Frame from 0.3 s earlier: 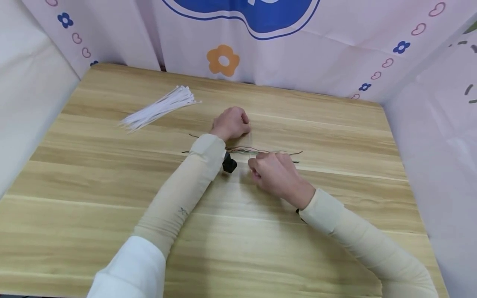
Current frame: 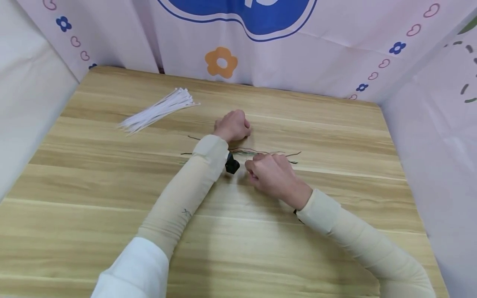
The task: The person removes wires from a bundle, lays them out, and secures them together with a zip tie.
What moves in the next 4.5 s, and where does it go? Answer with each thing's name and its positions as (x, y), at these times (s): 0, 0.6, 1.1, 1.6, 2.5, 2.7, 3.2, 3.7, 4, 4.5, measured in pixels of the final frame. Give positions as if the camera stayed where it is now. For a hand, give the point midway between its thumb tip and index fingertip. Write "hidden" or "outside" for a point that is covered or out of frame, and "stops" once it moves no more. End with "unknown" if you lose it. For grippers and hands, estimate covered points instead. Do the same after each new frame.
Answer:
white zip tie: (248, 147) (245, 152) (250, 149) (255, 151) stops
left hand: (242, 130) (245, 128) (246, 132) (248, 136) (251, 137) (251, 137) (250, 134) (254, 137) stops
right hand: (251, 175) (247, 162) (252, 144) (255, 138) stops

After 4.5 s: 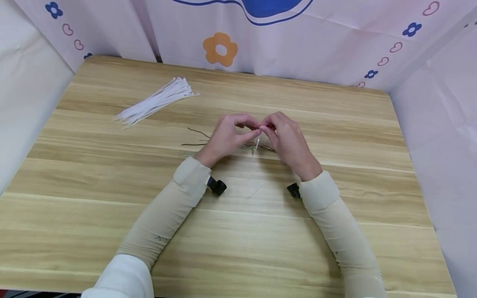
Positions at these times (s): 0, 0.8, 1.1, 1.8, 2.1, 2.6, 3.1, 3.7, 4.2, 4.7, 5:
white zip tie: (258, 142) (258, 142) (256, 140) (259, 142) (262, 139) (263, 136) (265, 135) (263, 137) stops
left hand: (255, 129) (253, 134) (252, 132) (253, 136) (254, 140) (253, 141) (252, 144) (252, 144) (253, 147) stops
right hand: (255, 128) (257, 130) (254, 127) (257, 127) (260, 125) (263, 123) (266, 120) (256, 139) (260, 130) (263, 126) (261, 126)

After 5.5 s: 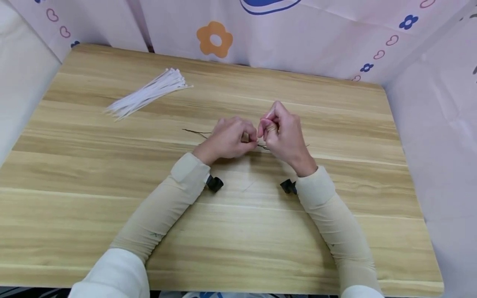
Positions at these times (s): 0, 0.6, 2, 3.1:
white zip tie: (261, 134) (259, 135) (264, 116) (252, 107)

